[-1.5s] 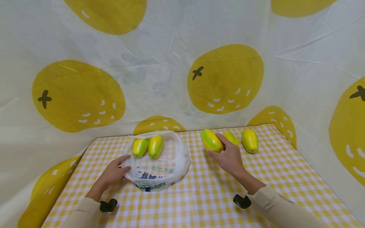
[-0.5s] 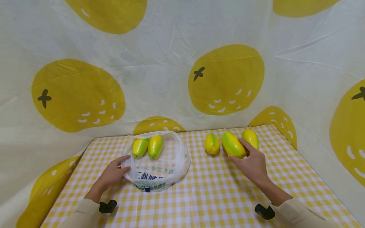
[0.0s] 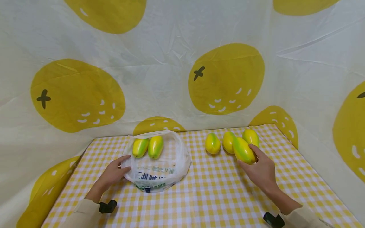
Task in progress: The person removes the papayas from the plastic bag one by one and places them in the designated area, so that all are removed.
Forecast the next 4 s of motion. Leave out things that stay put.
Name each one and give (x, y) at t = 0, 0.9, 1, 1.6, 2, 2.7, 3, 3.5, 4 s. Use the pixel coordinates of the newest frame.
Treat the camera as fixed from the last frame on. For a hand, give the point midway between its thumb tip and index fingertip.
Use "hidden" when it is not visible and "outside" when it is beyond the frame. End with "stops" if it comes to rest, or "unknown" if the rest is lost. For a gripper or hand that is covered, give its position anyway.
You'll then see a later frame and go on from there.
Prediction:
yellow-green papaya: (244, 151) (253, 160) (255, 160) (258, 163) stops
right hand: (248, 153) (259, 162) (260, 163) (264, 166) (266, 165) (266, 165) (266, 165) (264, 157) (248, 146)

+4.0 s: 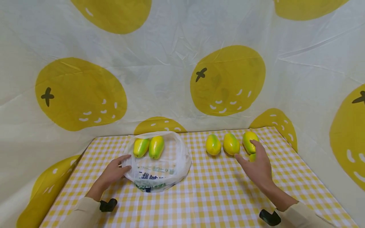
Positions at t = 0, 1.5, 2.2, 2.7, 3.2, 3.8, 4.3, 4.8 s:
right hand: (248, 148) (191, 141) (169, 141) (164, 141) (160, 142) (158, 142) (158, 144) (162, 142)

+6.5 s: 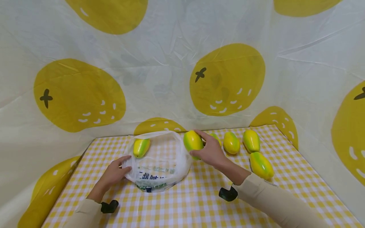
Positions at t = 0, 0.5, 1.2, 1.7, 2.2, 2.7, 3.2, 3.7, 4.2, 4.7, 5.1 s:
yellow-green papaya: (193, 143) (202, 145) (213, 146) (220, 146) (229, 148) (236, 152) (238, 156) (238, 160) (236, 164) stops
right hand: (196, 141) (205, 142) (216, 143) (223, 142) (232, 145) (240, 149) (243, 152) (242, 156) (241, 159) stops

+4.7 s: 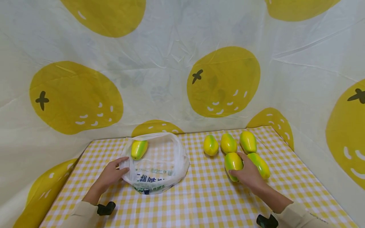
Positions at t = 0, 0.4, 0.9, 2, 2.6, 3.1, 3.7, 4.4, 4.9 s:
right hand: (239, 162) (239, 162) (238, 164) (229, 154) (205, 150) (193, 150) (174, 149) (157, 148) (149, 148)

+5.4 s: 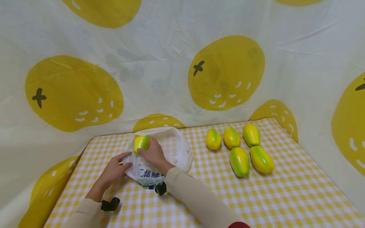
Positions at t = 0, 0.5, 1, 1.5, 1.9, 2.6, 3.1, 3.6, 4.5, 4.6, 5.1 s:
yellow-green papaya: (141, 144) (142, 143) (144, 142) (143, 142) (144, 142) (149, 141) (153, 142) (162, 143) (176, 143) (178, 143) (188, 146)
right hand: (144, 144) (145, 142) (148, 140) (146, 141) (147, 141) (152, 141) (157, 142) (165, 142) (179, 142) (180, 143) (190, 145)

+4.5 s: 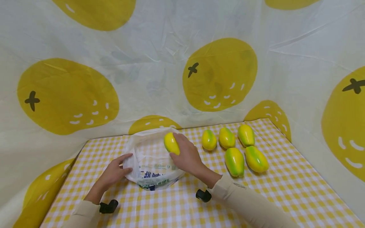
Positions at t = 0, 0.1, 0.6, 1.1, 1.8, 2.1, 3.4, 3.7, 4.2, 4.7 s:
yellow-green papaya: (172, 144) (174, 144) (183, 147) (192, 149) (202, 152) (204, 154) (209, 159) stops
right hand: (175, 143) (176, 144) (186, 145) (195, 147) (205, 150) (208, 153) (213, 158) stops

